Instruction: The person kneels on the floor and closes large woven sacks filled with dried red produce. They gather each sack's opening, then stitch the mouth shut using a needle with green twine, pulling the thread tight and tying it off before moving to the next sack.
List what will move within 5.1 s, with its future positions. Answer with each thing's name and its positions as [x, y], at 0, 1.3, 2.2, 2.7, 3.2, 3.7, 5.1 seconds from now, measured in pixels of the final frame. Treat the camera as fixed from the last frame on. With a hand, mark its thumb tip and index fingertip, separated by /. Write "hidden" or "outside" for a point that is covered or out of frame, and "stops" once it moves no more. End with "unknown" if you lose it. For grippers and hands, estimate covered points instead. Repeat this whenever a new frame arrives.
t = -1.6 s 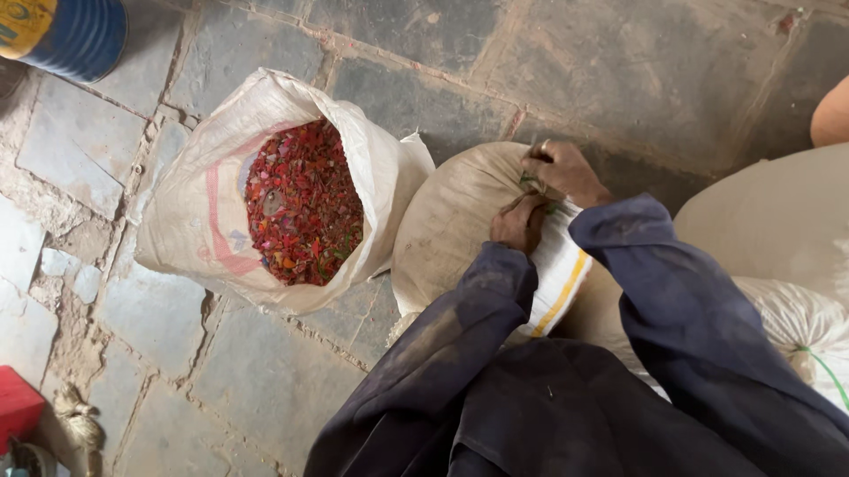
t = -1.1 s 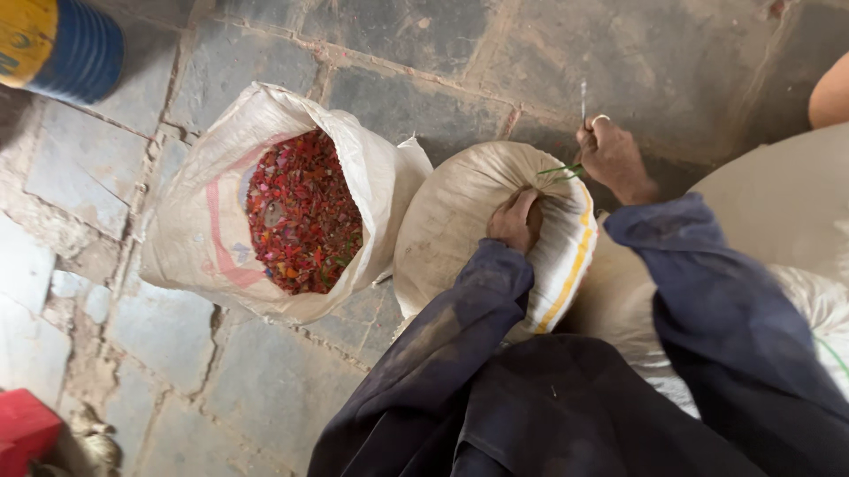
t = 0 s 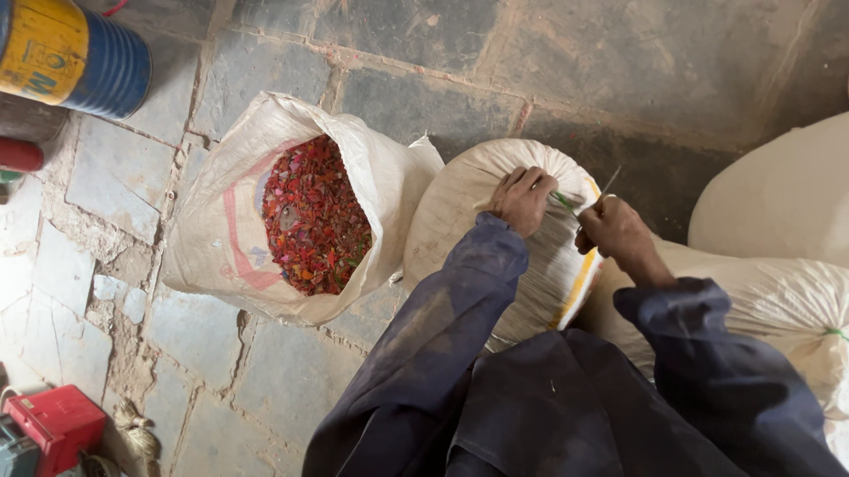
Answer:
woven sack with yellow stripe: [497, 241] [500, 239] [486, 239] [495, 239] [501, 240] [476, 244] [390, 253]
long metal sack needle: [609, 184] hidden [600, 156] hidden hidden hidden [306, 233]
green stitching twine: [565, 200] [543, 190] [540, 192] [551, 193] [458, 223] [341, 260] [341, 260]
left hand: [544, 194]/[553, 185] [531, 209]/[533, 182] [535, 200]/[532, 177] [537, 199]/[533, 178] [547, 192]/[546, 187] [468, 235]/[473, 214] [159, 222]/[166, 221]
right hand: [592, 214]/[591, 236] [555, 193]/[558, 185] [590, 166]/[577, 167] [570, 192]/[576, 184] [572, 239]/[565, 240] [601, 283]/[592, 287] [301, 253]/[300, 247]

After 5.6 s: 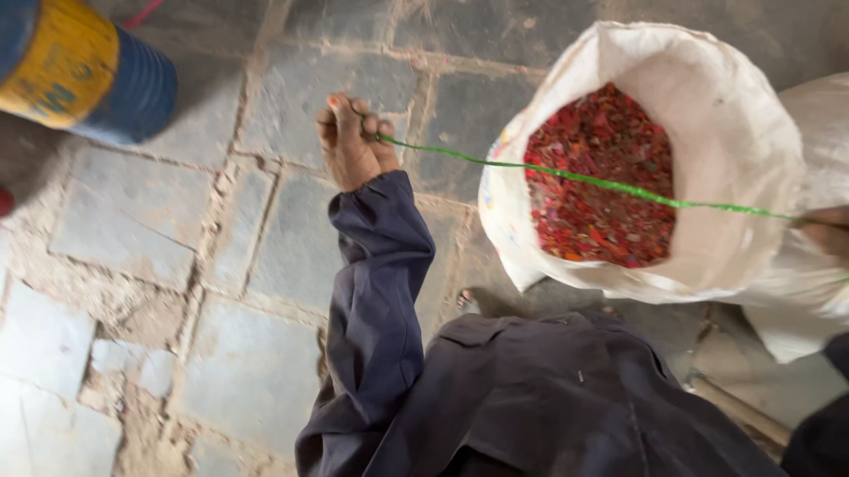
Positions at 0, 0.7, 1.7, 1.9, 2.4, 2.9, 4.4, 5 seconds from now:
long metal sack needle: hidden hidden [650, 117] [626, 126] [595, 148] [594, 167] [546, 239] [540, 307]
long green twine: [590, 182] [580, 97] [596, 125] [588, 122] [571, 127] [578, 156] [582, 180] [572, 215]
left hand: [334, 111]/[335, 105] outside [638, 122]/[643, 136] [623, 124]/[624, 139] [598, 149]/[593, 162] [595, 169]/[596, 188] [639, 174]/[643, 190] [616, 170]/[620, 169]
right hand: [776, 232]/[766, 231] [835, 180]/[799, 179] [617, 141]/[638, 135] [593, 145]/[613, 143] [567, 153]/[585, 158] [566, 171]/[584, 175] [557, 215]/[564, 213] [547, 286]/[566, 300]

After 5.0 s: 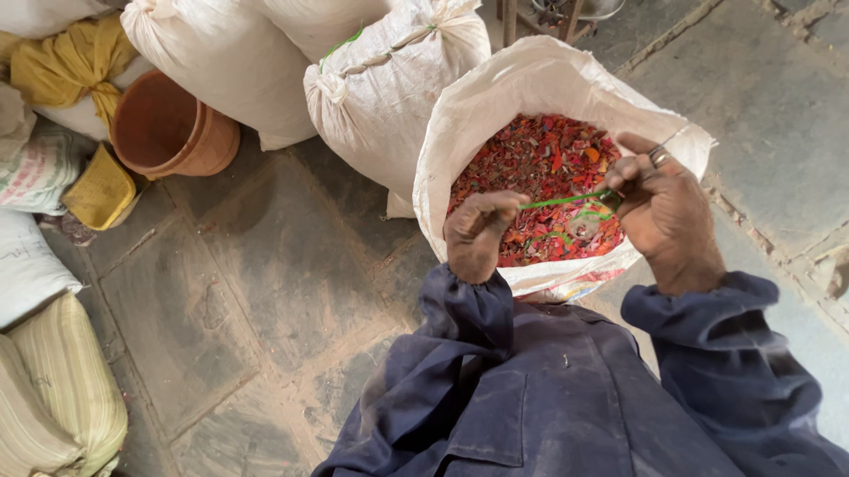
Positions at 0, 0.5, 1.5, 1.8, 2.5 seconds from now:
long green twine: [568, 203] [766, 144] [768, 111] [685, 234] [587, 314]
left hand: [508, 213]/[512, 207] [450, 314]/[469, 242] [368, 295]/[372, 292] [460, 361]/[463, 365] [441, 394]/[436, 400]
right hand: [637, 160]/[626, 143] outside [771, 203]/[767, 193] [778, 312]/[772, 298] [614, 310]/[610, 312]

